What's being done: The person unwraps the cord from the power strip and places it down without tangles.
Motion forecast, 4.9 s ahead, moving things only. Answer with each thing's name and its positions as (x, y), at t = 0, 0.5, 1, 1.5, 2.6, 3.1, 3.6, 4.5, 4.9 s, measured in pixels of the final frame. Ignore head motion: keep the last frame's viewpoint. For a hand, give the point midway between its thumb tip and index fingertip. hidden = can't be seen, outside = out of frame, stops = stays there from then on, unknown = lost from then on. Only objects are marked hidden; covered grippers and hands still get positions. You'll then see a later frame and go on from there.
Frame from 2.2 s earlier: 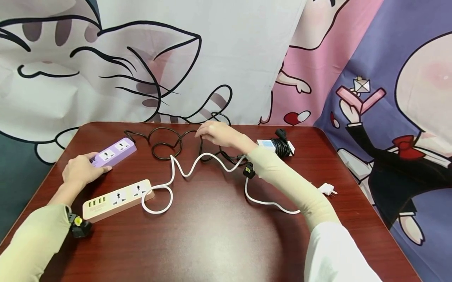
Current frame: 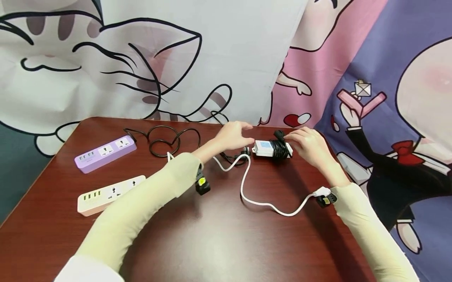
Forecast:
white power strip with black cord: (273, 149) (273, 149) (273, 150) (273, 151) (271, 155) (270, 154) (270, 152) (267, 133) (266, 133)
left hand: (252, 134) (267, 139) (267, 147) (264, 154) (266, 153) (263, 158) (262, 155) (259, 138) (259, 138)
right hand: (287, 140) (288, 145) (287, 148) (287, 148) (286, 152) (286, 154) (287, 156) (290, 155) (293, 150)

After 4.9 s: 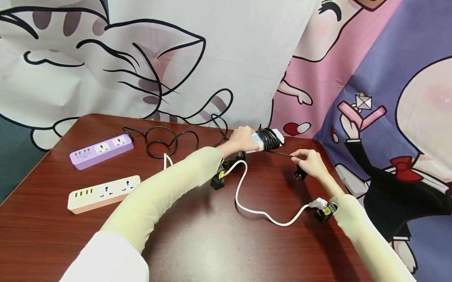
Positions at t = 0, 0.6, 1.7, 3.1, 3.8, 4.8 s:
white power strip with black cord: (265, 139) (264, 142) (261, 146) (259, 138) (255, 131) (253, 129)
left hand: (258, 144) (257, 144) (255, 145) (253, 138) (249, 134) (247, 131)
right hand: (292, 158) (293, 154) (299, 141) (314, 153) (315, 165) (319, 160)

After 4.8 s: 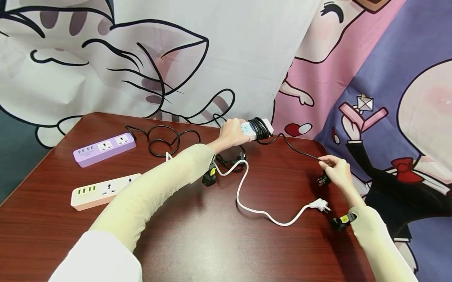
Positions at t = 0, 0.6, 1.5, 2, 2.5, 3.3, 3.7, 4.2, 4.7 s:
right hand: (320, 161) (309, 164) (300, 170) (282, 151) (263, 157) (274, 148) (276, 143) (283, 139) (287, 144)

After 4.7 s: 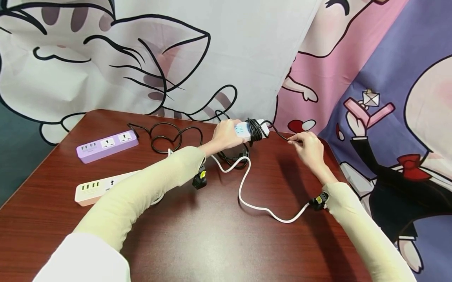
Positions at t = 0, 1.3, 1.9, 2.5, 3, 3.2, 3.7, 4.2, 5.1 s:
white power strip with black cord: (249, 130) (248, 123) (251, 126) (255, 137) (253, 139) (251, 136) (246, 132) (243, 127) (245, 130)
right hand: (290, 141) (297, 148) (294, 142) (298, 131) (306, 121) (311, 119) (322, 123) (333, 134) (307, 157)

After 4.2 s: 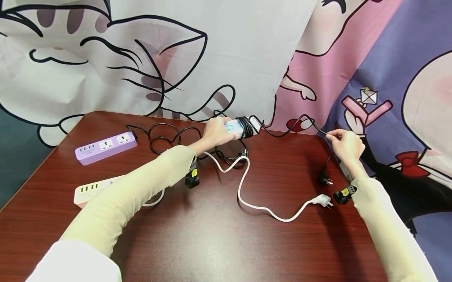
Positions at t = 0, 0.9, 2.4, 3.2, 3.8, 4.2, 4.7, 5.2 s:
white power strip with black cord: (241, 127) (243, 130) (250, 134) (248, 136) (245, 133) (244, 129) (247, 130) (247, 133)
left hand: (235, 128) (237, 130) (243, 133) (242, 137) (239, 132) (238, 129) (240, 129) (241, 133)
right hand: (331, 133) (306, 156) (267, 131) (267, 134) (267, 141) (270, 144) (276, 142) (280, 134)

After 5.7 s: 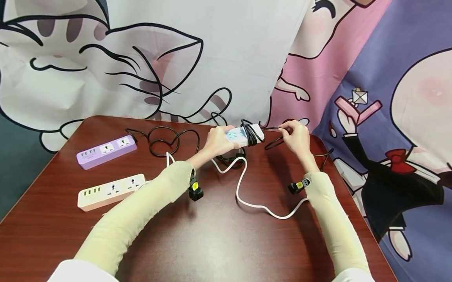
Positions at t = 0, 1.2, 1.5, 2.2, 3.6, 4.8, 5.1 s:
white power strip with black cord: (243, 136) (243, 136) (241, 134) (236, 131) (238, 131) (240, 133) (241, 134)
right hand: (280, 127) (289, 130) (290, 134) (289, 142) (288, 148) (271, 146) (263, 146)

